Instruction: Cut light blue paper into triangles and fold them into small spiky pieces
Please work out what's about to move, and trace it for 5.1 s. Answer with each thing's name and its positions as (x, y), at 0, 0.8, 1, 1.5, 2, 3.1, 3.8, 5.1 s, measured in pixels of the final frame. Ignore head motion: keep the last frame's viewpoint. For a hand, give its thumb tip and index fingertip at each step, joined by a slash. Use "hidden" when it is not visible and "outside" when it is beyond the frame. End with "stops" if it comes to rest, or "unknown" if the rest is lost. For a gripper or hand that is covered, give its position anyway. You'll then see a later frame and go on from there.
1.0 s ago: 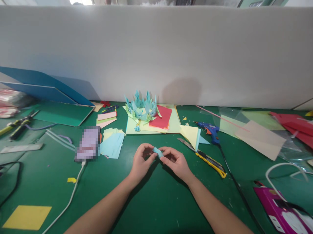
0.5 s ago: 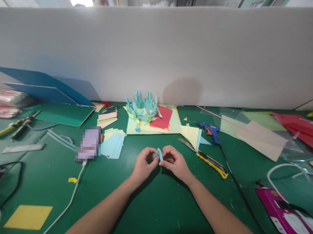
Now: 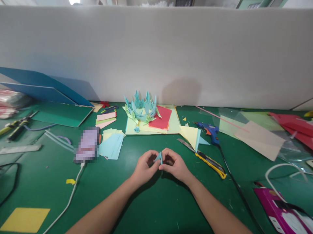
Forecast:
left hand: (162, 161)/(159, 159) (158, 154)/(156, 157) (158, 157)/(157, 157) (157, 159)/(157, 161) (159, 159)/(157, 157) (162, 162)/(161, 161) (161, 155)/(155, 157) (164, 158)/(161, 160)
right hand: (158, 167)/(164, 162) (162, 157)/(163, 158) (163, 156)/(162, 156) (161, 158)/(161, 157) (160, 156)/(161, 157) (163, 155)/(164, 160) (162, 155)/(165, 159) (162, 155)/(163, 154)

